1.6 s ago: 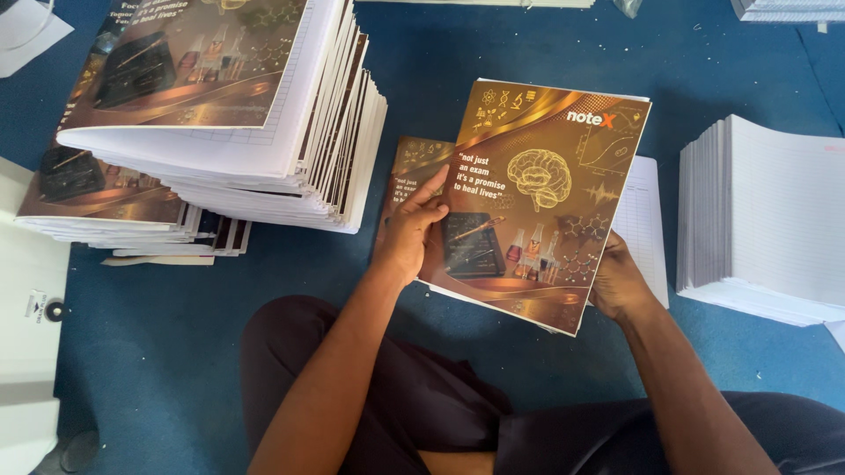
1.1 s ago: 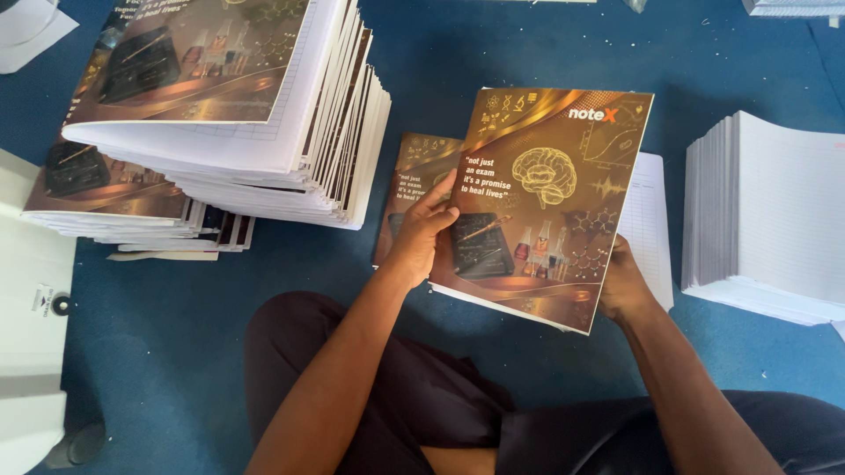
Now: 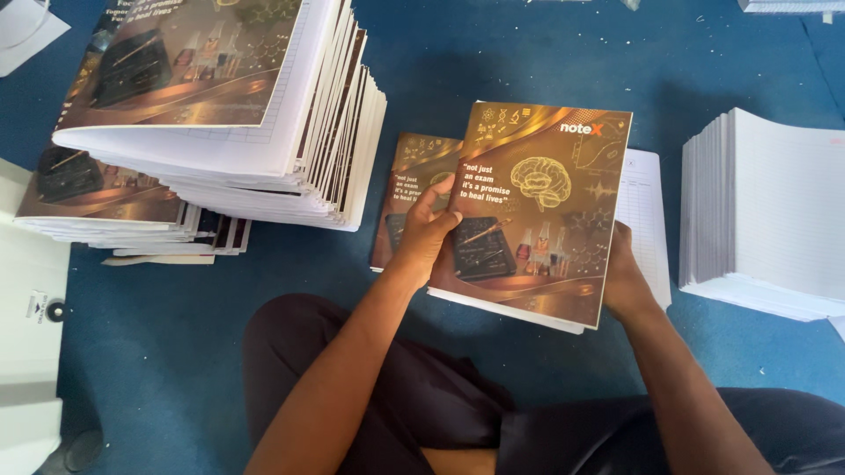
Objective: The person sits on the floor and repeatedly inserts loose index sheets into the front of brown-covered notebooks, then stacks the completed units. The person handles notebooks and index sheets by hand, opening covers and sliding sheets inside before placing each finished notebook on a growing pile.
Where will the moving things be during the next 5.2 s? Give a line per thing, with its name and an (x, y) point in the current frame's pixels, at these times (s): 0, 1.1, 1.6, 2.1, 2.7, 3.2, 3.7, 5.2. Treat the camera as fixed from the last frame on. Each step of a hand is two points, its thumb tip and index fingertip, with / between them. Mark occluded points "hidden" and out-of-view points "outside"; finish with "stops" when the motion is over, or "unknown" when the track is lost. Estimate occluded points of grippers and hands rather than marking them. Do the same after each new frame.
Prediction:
brown noteX notebook: (531, 214) (506, 210) (495, 196) (497, 80) outside (224, 48) (221, 49) (204, 45)
left hand: (460, 215)/(457, 176) (455, 204)/(453, 185) (423, 176)/(442, 177) (403, 186)/(435, 200) (415, 186)/(442, 198) (449, 225)/(447, 210) (436, 208)/(446, 207) (464, 208)/(466, 211)
right hand: (563, 259)/(591, 212) (552, 242)/(553, 215) (550, 247)/(541, 233) (571, 156)/(562, 149) (295, 7)/(297, 12) (277, 89)/(279, 93) (282, 98)/(319, 93) (627, 213)/(643, 213)

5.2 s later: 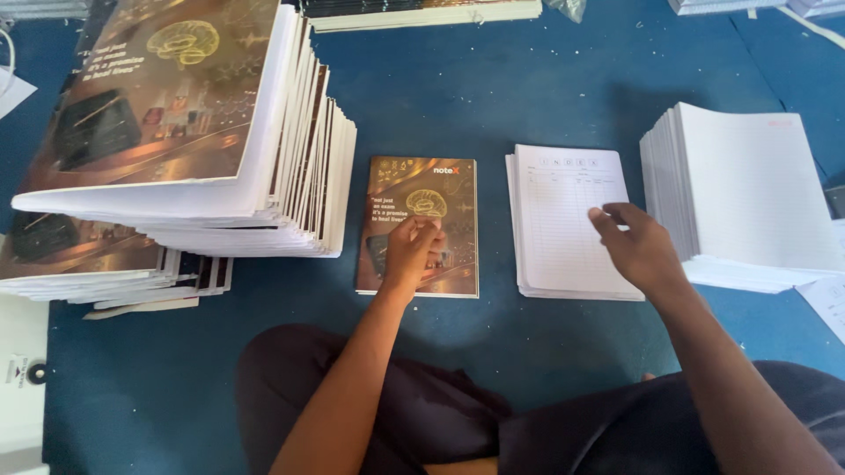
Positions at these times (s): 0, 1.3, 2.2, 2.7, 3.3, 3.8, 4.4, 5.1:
folded white index sheet: (574, 219) (574, 219) (557, 185) (551, 215) (549, 218) (535, 218) (524, 225) (536, 227)
left hand: (439, 222)/(441, 225) (514, 322)/(537, 287) (486, 244)/(484, 233) (458, 227)/(459, 235) (476, 246)/(468, 247) (439, 256)/(425, 236) (408, 264)/(409, 262) (430, 244)/(429, 241)
right hand: (593, 212)/(609, 209) (575, 294)/(642, 261) (543, 262)/(574, 212) (530, 253)/(563, 212) (521, 266)/(540, 232) (539, 257)/(558, 229) (531, 275)/(543, 247) (654, 209)/(660, 198)

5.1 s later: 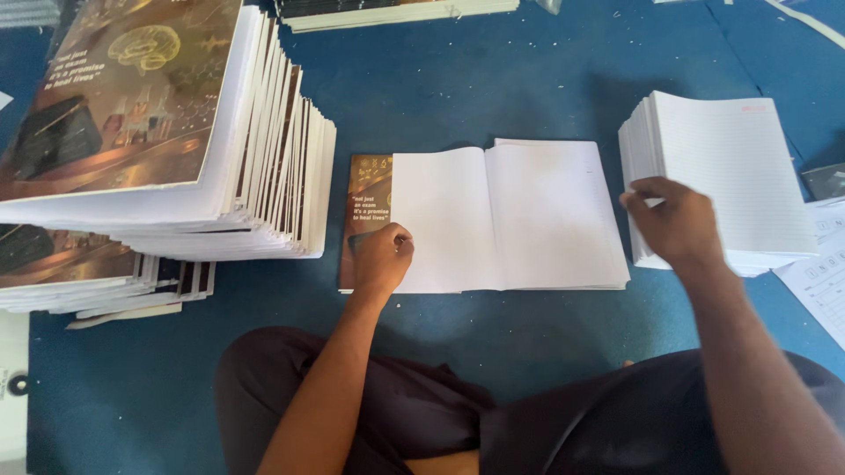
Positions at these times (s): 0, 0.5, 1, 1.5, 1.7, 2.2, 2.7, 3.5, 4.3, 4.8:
folded white index sheet: (496, 219) (498, 216) (504, 219) (504, 220) (504, 219) (431, 214) stops
bundle of white ruled pages: (726, 172) (726, 172) (730, 172) (723, 167) (731, 152) (616, 151) (588, 135) (553, 154) (533, 179) (526, 186)
left hand: (410, 241)/(409, 238) (414, 239)/(415, 236) (415, 243)/(416, 239) (415, 242)/(416, 237) (415, 243)/(415, 238) (446, 234)/(449, 228) (605, 159)/(561, 170) (525, 149)/(532, 144) (465, 178)/(473, 179) (462, 199)/(461, 205)
right hand: (628, 199)/(635, 188) (748, 206)/(796, 194) (744, 234)/(795, 237) (750, 197)/(759, 214) (751, 186)/(748, 192) (643, 187)/(643, 185) (596, 205)/(597, 188) (571, 178)/(556, 201) (557, 203)/(560, 186) (554, 209)/(561, 194)

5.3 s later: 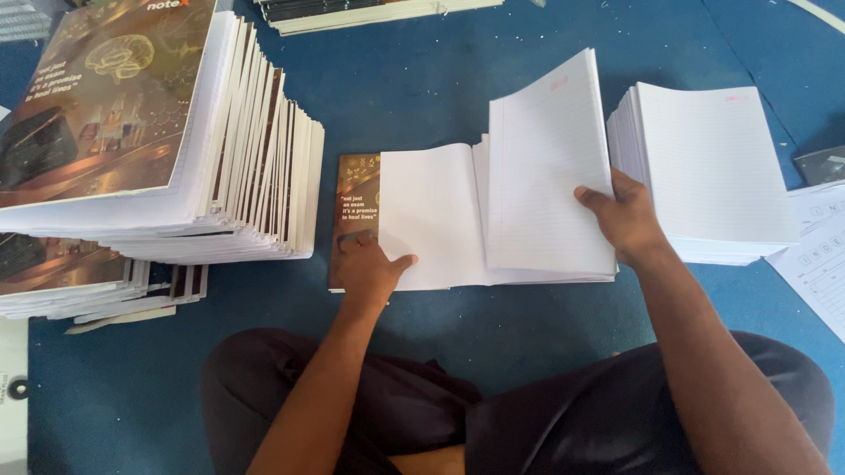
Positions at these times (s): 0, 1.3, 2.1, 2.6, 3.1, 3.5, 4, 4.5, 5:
folded white index sheet: (436, 215) (457, 208) (511, 204) (490, 210) (476, 210) (468, 214) (464, 210) stops
bundle of white ruled pages: (549, 178) (538, 193) (572, 175) (562, 180) (548, 193) (542, 193) stops
left hand: (417, 262)/(366, 242) (444, 248)/(432, 238) (455, 246)/(454, 235) (436, 221)/(437, 208) (435, 222)/(449, 216) (431, 223)/(445, 211) (424, 220)/(438, 209) (424, 221)/(437, 206) (436, 225)/(447, 226)
right hand: (579, 190)/(586, 175) (560, 208)/(572, 199) (561, 206)/(566, 199) (554, 209)/(559, 198) (535, 219)/(540, 208) (529, 221)/(534, 209) (524, 225)/(532, 213) stops

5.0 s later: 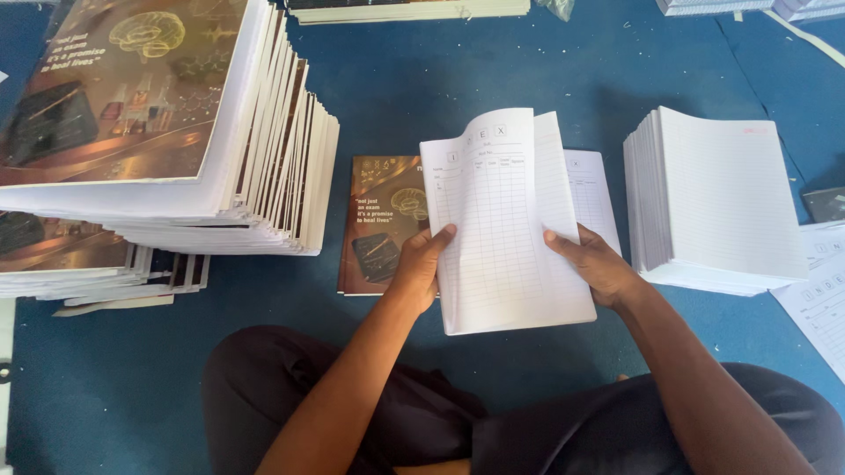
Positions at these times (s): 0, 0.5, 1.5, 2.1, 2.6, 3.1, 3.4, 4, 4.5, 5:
folded white index sheet: (491, 222) (500, 223) (500, 222) (497, 223) (493, 214) (523, 197) (545, 190) (552, 194) (567, 193) (513, 218)
brown noteX notebook cover: (385, 222) (385, 222) (385, 222) (385, 222) (385, 222) (385, 222) (385, 222) (405, 225) (398, 219) (409, 205)
left hand: (453, 230)/(461, 231) (452, 226)/(462, 223) (460, 227)/(469, 221) (458, 224)/(470, 214) (450, 219)/(456, 213) (424, 222)/(430, 227) (425, 309)/(421, 261) (422, 284)/(421, 276) (411, 251)/(404, 251) (436, 246)/(427, 247)
right hand: (542, 233)/(544, 228) (558, 219)/(548, 223) (531, 242)/(535, 231) (542, 231)/(530, 227) (529, 241)/(530, 217) (556, 225)/(556, 202) (575, 218)/(576, 195) (583, 219)/(586, 197) (592, 216)/(597, 202) (542, 237)/(546, 221)

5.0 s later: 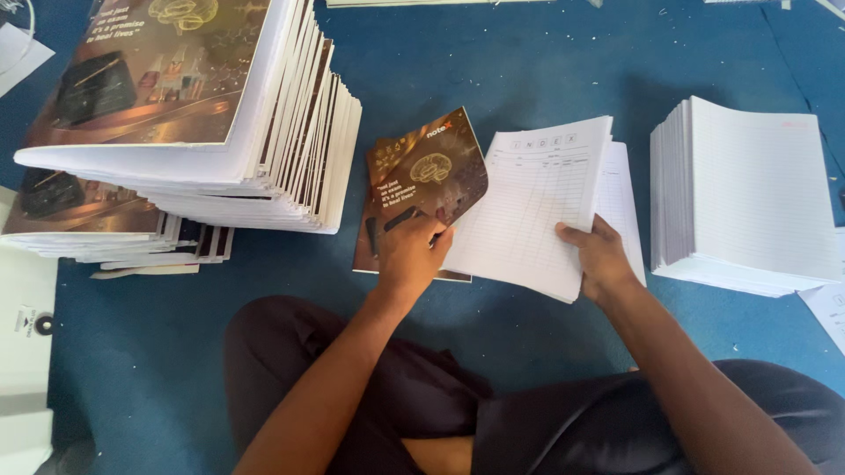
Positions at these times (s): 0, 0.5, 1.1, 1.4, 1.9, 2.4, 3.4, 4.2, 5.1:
folded white index sheet: (531, 208) (544, 211) (545, 205) (556, 186) (575, 166) (572, 288) hidden hidden hidden
brown noteX notebook cover: (426, 185) (463, 186) (458, 195) (472, 184) (486, 191) (488, 200) (492, 193) (493, 209) (468, 210)
left hand: (452, 231)/(443, 232) (484, 247)/(467, 247) (472, 251)/(416, 203) (453, 222)/(429, 200) (433, 221)/(419, 178) (434, 221)/(422, 180) (440, 224)/(426, 180) (444, 226)/(430, 182) (432, 220)/(422, 176)
right hand: (559, 228)/(564, 213) (546, 231)/(549, 214) (543, 230)/(546, 211) (552, 230)/(549, 205) (549, 227)/(544, 204) (546, 237)/(543, 206) (546, 236)/(543, 226) (544, 243)/(540, 230) (533, 241)/(532, 221)

